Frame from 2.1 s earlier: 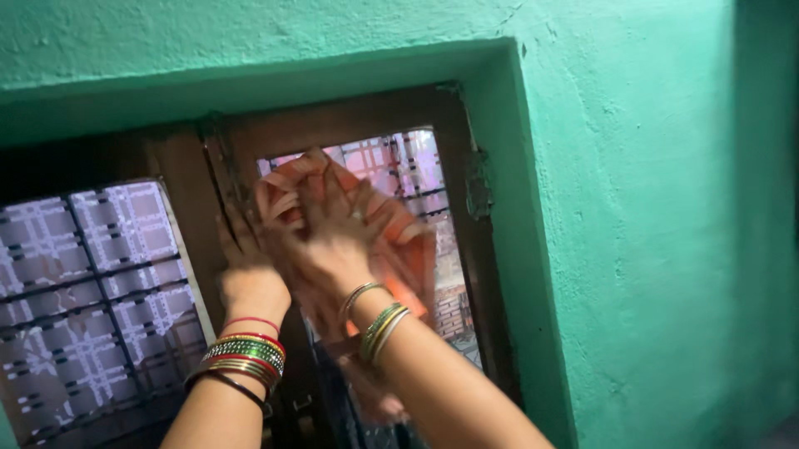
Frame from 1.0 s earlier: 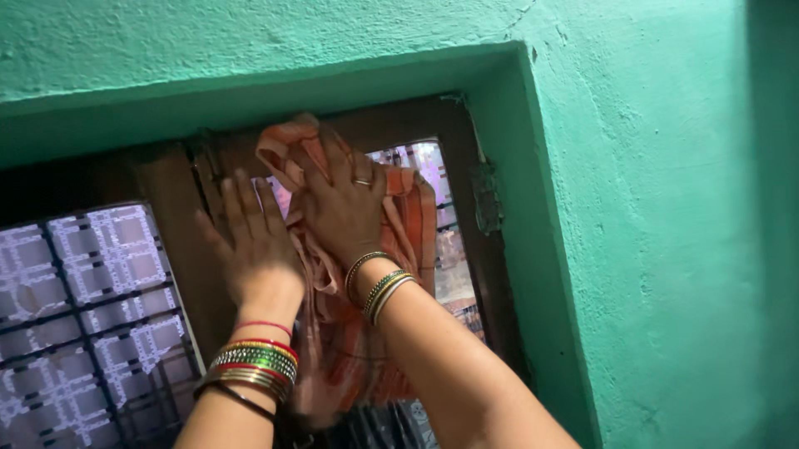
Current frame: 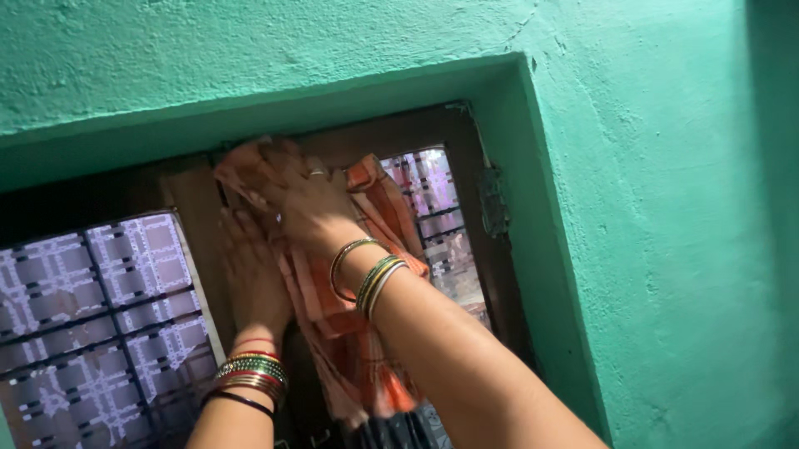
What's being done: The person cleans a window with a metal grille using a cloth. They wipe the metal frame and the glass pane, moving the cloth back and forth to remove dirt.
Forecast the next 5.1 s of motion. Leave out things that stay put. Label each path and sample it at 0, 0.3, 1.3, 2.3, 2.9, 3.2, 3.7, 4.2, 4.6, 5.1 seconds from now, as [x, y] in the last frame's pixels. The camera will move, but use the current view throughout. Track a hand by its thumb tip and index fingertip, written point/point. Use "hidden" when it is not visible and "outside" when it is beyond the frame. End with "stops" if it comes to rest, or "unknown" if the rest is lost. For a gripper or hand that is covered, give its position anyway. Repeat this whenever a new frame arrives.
orange striped cloth: [343, 268] [347, 299] [363, 299] [418, 256] [424, 264] [422, 260] [425, 254] [448, 284] [448, 314] [457, 322]
left hand: [281, 244]/[240, 210] [275, 271]/[228, 230] [312, 286]/[228, 226] [397, 261]/[341, 181] [398, 260]/[358, 192] [388, 262]/[362, 185] [376, 237]/[357, 187] [397, 263]/[404, 213] [401, 281]/[414, 229] [417, 294]/[416, 222]
right hand: [273, 225]/[246, 172] [279, 273]/[246, 213] [314, 240]/[285, 212] [369, 189]/[369, 158] [377, 203]/[374, 170] [392, 171]/[401, 138] [406, 145]/[427, 121] [412, 201]/[447, 160] [437, 247]/[461, 198] [456, 263]/[476, 212]

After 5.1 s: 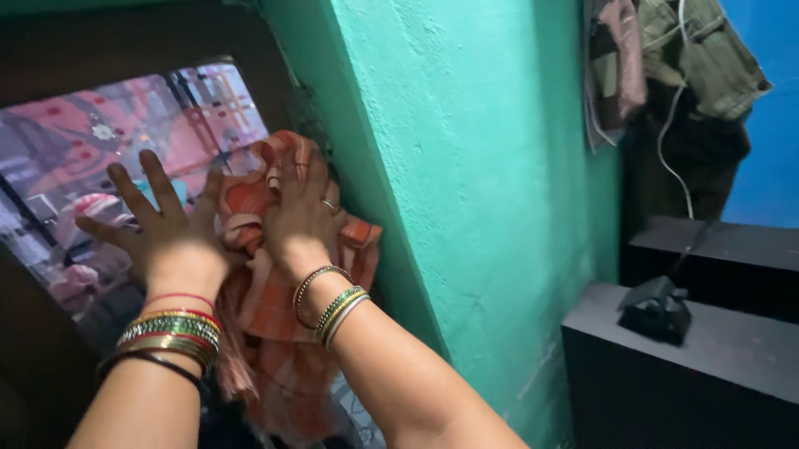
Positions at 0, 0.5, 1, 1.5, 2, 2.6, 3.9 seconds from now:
orange striped cloth: [287, 274] [304, 278] [339, 308] [314, 294] [263, 315] [240, 300] [215, 304]
left hand: [238, 253]/[215, 167] [263, 255]/[214, 176] [286, 288]/[263, 240] [254, 286]/[241, 229] [211, 339]/[158, 299] [171, 273]/[148, 213] [145, 314]/[111, 236]
right hand: [277, 210]/[288, 148] [292, 221]/[299, 158] [315, 255]/[321, 196] [275, 238]/[264, 182] [162, 313]/[126, 270] [173, 214]/[152, 173] [140, 302]/[79, 235]

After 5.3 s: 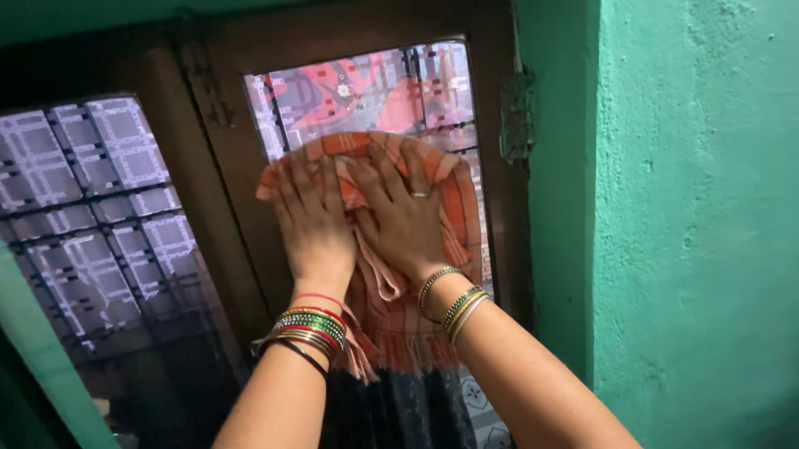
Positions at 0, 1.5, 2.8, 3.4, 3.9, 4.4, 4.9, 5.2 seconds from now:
orange striped cloth: [385, 243] [362, 239] [406, 189] [408, 203] [420, 254] [406, 285] [398, 286] [411, 287]
left hand: [345, 205]/[323, 157] [330, 198]/[300, 144] [420, 176]/[356, 67] [409, 199]/[366, 89] [412, 248]/[382, 164] [396, 275]/[388, 195] [390, 287]/[384, 204] [404, 300]/[365, 228]
right hand: [360, 209]/[351, 161] [341, 200]/[332, 150] [391, 138]/[383, 82] [399, 156]/[407, 100] [411, 218]/[420, 170] [401, 263]/[409, 211] [398, 276]/[402, 225] [400, 278]/[392, 233]

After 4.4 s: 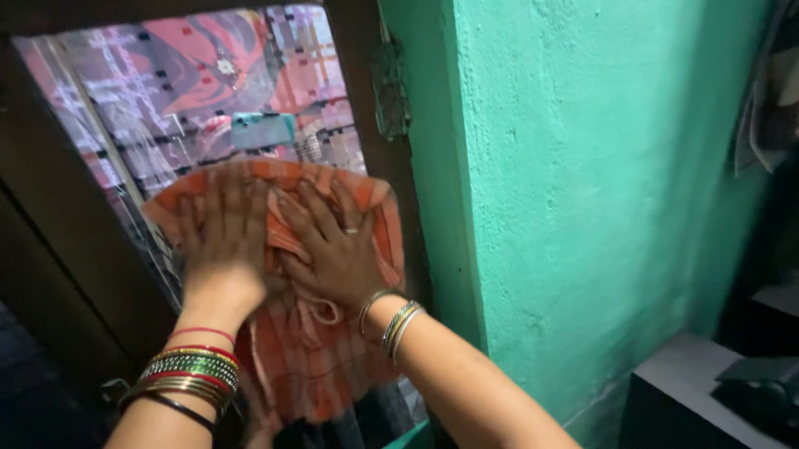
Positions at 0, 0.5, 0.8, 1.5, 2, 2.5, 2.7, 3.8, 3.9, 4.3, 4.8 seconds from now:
orange striped cloth: [293, 281] [284, 283] [299, 282] [308, 320] [241, 221] [262, 255] [257, 273] [290, 324] [280, 287] [271, 255] [299, 305]
left hand: [283, 272]/[258, 184] [278, 285]/[255, 195] [295, 297]/[235, 225] [300, 331]/[252, 268] [212, 248]/[131, 152] [230, 286]/[154, 208] [247, 297]/[165, 222] [277, 332]/[207, 282] [268, 306]/[188, 258] [257, 273]/[182, 206] [287, 325]/[224, 265]
right hand: [284, 258]/[284, 200] [283, 272]/[278, 216] [286, 274]/[266, 227] [296, 316]/[279, 271] [198, 199]/[170, 149] [222, 250]/[201, 200] [231, 267]/[210, 218] [263, 328]/[236, 282] [256, 285]/[221, 252] [252, 255]/[227, 200] [276, 305]/[260, 263]

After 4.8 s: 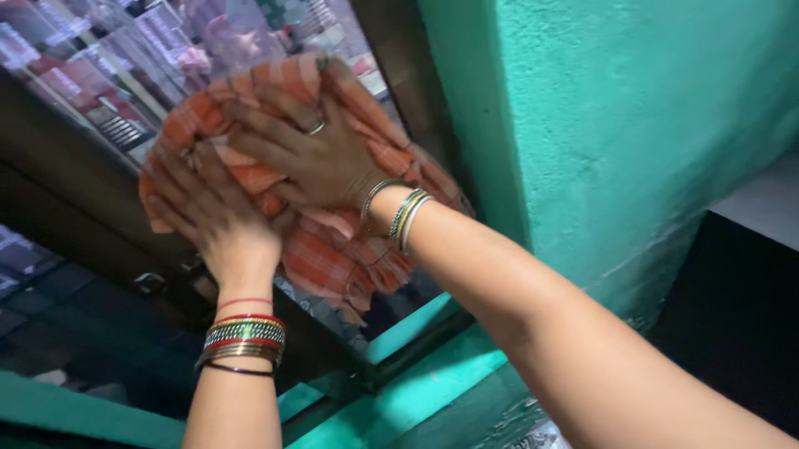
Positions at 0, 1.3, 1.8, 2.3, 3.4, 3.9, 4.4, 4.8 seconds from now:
orange striped cloth: [300, 181] [276, 195] [337, 202] [345, 144] [258, 142] [244, 142] [251, 180] [227, 252]
left hand: [295, 203]/[198, 146] [235, 190]/[179, 146] [329, 202]/[236, 199] [363, 149]/[274, 80] [200, 181]/[111, 135] [125, 188]/[21, 150] [106, 229]/[9, 197] [85, 266]/outside
right hand: [274, 183]/[234, 136] [255, 190]/[213, 141] [318, 195]/[257, 188] [348, 132]/[309, 73] [206, 137]/[145, 60] [204, 158]/[127, 114] [192, 220]/[125, 231] [177, 253]/[131, 252]

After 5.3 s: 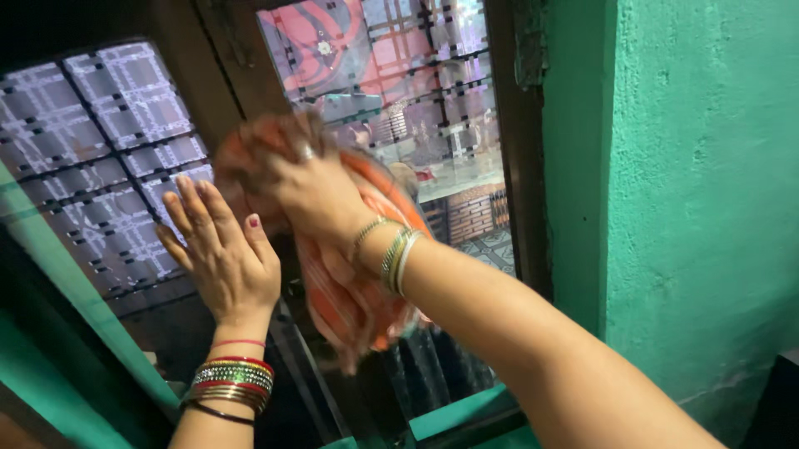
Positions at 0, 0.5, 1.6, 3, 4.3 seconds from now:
orange striped cloth: [325, 231] [292, 190] [296, 225] [322, 203] [342, 241]
left hand: [252, 215]/[202, 179] [223, 183]/[171, 137] [239, 199]/[196, 151] [272, 184]/[205, 132] [283, 234]/[240, 185]
right hand: [277, 197]/[241, 171] [232, 141]/[192, 106] [231, 188]/[204, 151] [260, 171]/[224, 141] [281, 207]/[250, 185]

